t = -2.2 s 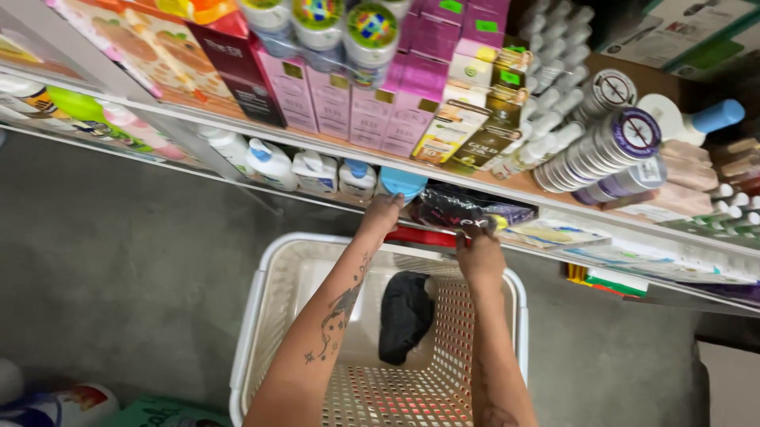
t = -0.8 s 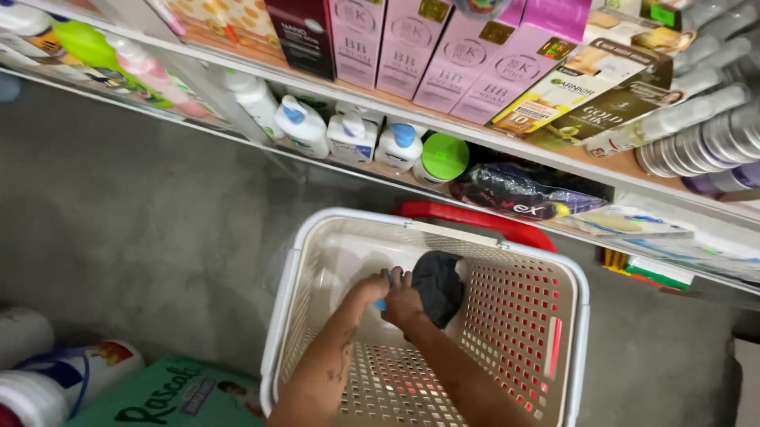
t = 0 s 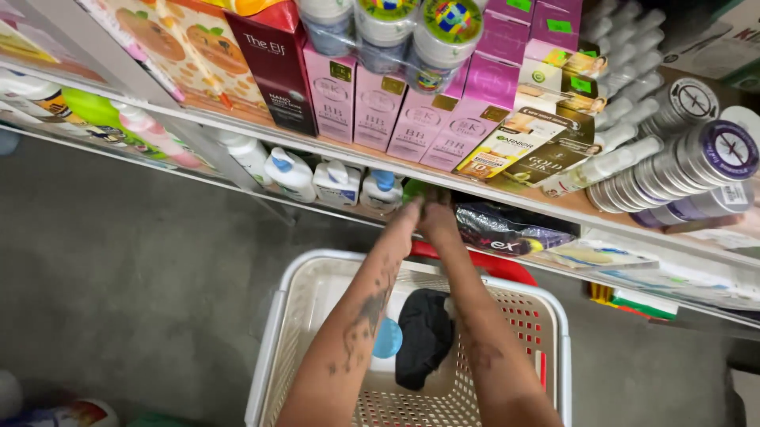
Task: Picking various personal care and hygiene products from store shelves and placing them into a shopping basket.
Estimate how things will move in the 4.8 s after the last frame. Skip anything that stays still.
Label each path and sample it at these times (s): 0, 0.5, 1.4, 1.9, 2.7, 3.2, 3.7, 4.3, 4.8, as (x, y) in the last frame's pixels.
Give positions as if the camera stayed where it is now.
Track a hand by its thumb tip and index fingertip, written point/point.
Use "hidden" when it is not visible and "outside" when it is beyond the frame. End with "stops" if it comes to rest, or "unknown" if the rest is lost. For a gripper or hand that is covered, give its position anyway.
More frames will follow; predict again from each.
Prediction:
white Cetaphil jar with green lid: (418, 193) (415, 193) (378, 362) (363, 348) (379, 383) outside (454, 342) (468, 372) (471, 378)
dark grey cloth: (424, 336) (424, 336) (422, 316) (419, 347) hidden outside (516, 347) (538, 378) (495, 356)
left hand: (421, 197)/(414, 202) (424, 207)/(429, 206) (393, 380)/(368, 336) (377, 376)/(353, 313) unknown
right hand: (415, 209)/(425, 191) (418, 220)/(434, 180) (416, 333)/(429, 309) (418, 329)/(413, 313) unknown

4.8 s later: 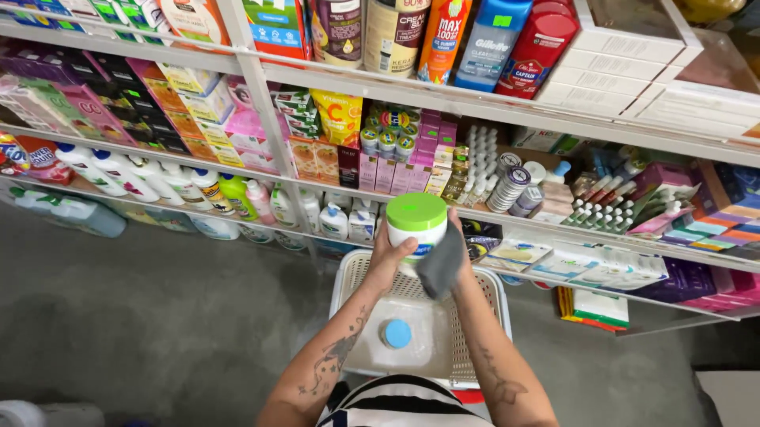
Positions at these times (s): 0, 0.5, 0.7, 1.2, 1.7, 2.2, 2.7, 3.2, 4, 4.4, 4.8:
white Cetaphil jar with green lid: (416, 227) (408, 226) (429, 248) (421, 236) (441, 229) (431, 231) (431, 222) (422, 238) (422, 244) (415, 236) (424, 236)
dark grey cloth: (442, 263) (441, 228) (458, 273) (433, 290) (470, 276) (433, 264) (440, 265) (430, 272) (450, 260) (433, 285) (440, 281)
left hand: (414, 241)/(405, 208) (418, 235)/(409, 215) (420, 247)/(422, 222) (408, 241)/(402, 206) (437, 229)/(420, 201) (424, 238)/(417, 204) (423, 224)/(401, 203) (429, 250)/(411, 204) (427, 245)/(403, 201) (414, 249)/(395, 201) (431, 247)/(399, 198)
right hand: (450, 213)/(427, 207) (430, 232)/(448, 198) (470, 206)/(451, 199) (458, 229)/(435, 219) (472, 216)/(453, 210) (463, 204)/(438, 193) (481, 227)/(464, 214) (459, 208)/(442, 187) (482, 226)/(466, 211) (458, 221)/(428, 212) (484, 237)/(471, 228)

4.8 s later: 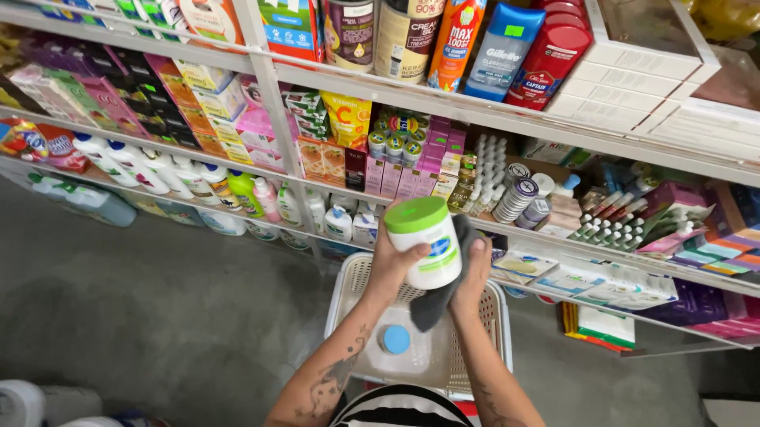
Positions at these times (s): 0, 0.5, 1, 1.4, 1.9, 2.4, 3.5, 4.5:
white cream jar with blue lid: (394, 339) (394, 339) (394, 339) (394, 339) (394, 339) (394, 339) (404, 326) (418, 306)
white Cetaphil jar with green lid: (424, 242) (422, 245) (433, 291) (428, 233) (416, 247) (419, 252) (417, 224) (417, 224)
dark grey cloth: (442, 287) (443, 270) (432, 323) (425, 358) (425, 358) (425, 358) (427, 343) (446, 347)
left hand: (431, 254)/(402, 202) (441, 278)/(415, 216) (438, 334)/(430, 278) (420, 259)/(415, 237) (410, 256)/(409, 255) (415, 253)/(417, 253) (412, 326)/(406, 326) (419, 316)/(416, 269)
right hand: (487, 246)/(474, 236) (454, 222)/(448, 205) (453, 307)/(442, 303) (432, 248)/(442, 229) (417, 257)/(426, 248) (428, 258)/(430, 249) (428, 313)/(425, 316) (446, 311)/(435, 308)

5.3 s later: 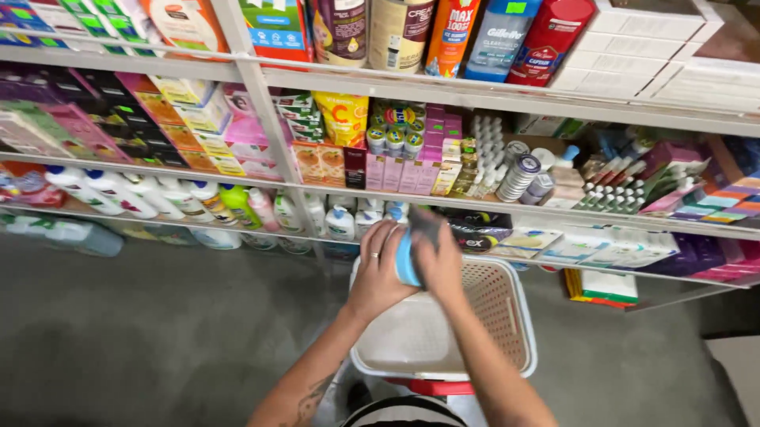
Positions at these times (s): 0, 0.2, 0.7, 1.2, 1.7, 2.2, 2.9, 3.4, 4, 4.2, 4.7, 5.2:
white cream jar with blue lid: (405, 257) (399, 246) (369, 233) (371, 223) (381, 220) (380, 234) (369, 237) (385, 251) (409, 268) (417, 274) (387, 244) (380, 256)
dark grey cloth: (425, 231) (416, 202) (437, 218) (394, 234) (418, 232) (409, 219) (418, 240) (410, 271) (392, 255) (425, 251) (417, 240) (390, 304)
left hand: (422, 277)/(398, 225) (413, 271)/(390, 221) (359, 249)/(354, 221) (371, 238)/(370, 221) (352, 229)/(356, 211) (353, 223)/(362, 223) (326, 230)/(345, 213) (342, 227)/(366, 220) (414, 298)/(397, 236) (424, 307)/(403, 246) (375, 254)/(379, 238) (378, 263)/(364, 247)
right hand: (414, 238)/(419, 210) (411, 215)/(410, 204) (433, 219)/(442, 186) (399, 251)/(410, 222) (427, 232)/(415, 217) (410, 223)/(396, 210) (430, 238)/(413, 221) (423, 245)/(399, 232) (410, 257)/(405, 229) (413, 231)/(411, 240) (407, 241)/(406, 219) (404, 291)/(402, 272)

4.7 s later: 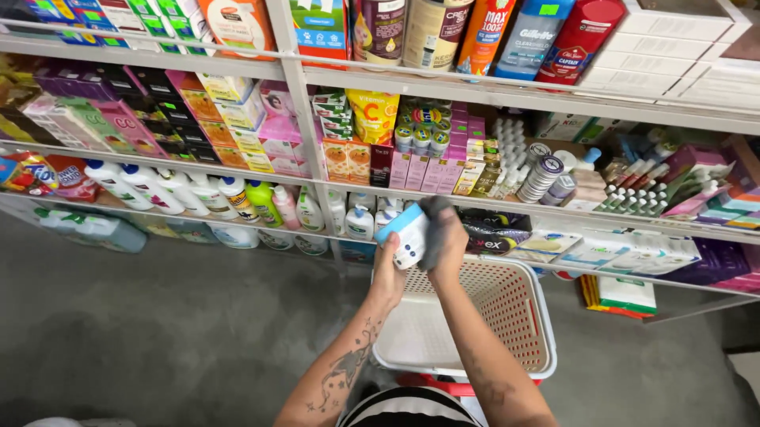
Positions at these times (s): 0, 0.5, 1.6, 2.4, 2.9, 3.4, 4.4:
white cream jar with blue lid: (405, 236) (398, 246) (447, 232) stops
dark grey cloth: (435, 231) (406, 296) (439, 317) stops
left hand: (396, 239)/(398, 226) (397, 249)/(383, 236) (441, 234)/(435, 226) (438, 248)/(436, 236) (443, 247)/(438, 234) (443, 253)/(439, 228) (436, 254)/(441, 236)
right hand: (427, 224)/(427, 204) (421, 279)/(419, 261) (456, 231)/(453, 234) (459, 242)/(461, 241) (462, 240)/(465, 241) (458, 245)/(459, 236) (459, 249)/(459, 236)

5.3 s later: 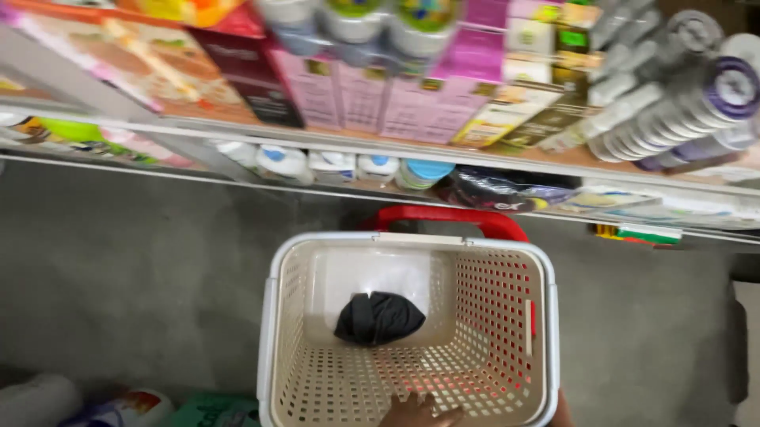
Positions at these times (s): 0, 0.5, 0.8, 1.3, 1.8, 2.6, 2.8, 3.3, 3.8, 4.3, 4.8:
white perforated plastic basket: (410, 332) (329, 318) (291, 319) stops
cart with red handles: (451, 215) (389, 205) (347, 211) stops
white lotion bottle with blue pump: (378, 167) (378, 167) (378, 167) (379, 176) (385, 194) (426, 242) (456, 281) (376, 298) (385, 278) (366, 284) (366, 284)
white lotion bottle with blue pump: hidden hidden hidden hidden hidden (391, 173) (376, 196) (323, 298) (365, 283) (345, 278) (345, 278)
right hand: (515, 358)/(520, 341) (477, 323)/(479, 309) (394, 322)/(389, 309) (392, 190)/(399, 176) (391, 211)/(394, 185) (447, 310)/(449, 293) (476, 361)/(480, 347) (386, 307)/(396, 287) (389, 287)/(400, 271) (358, 193)/(365, 181) (345, 188)/(363, 153)

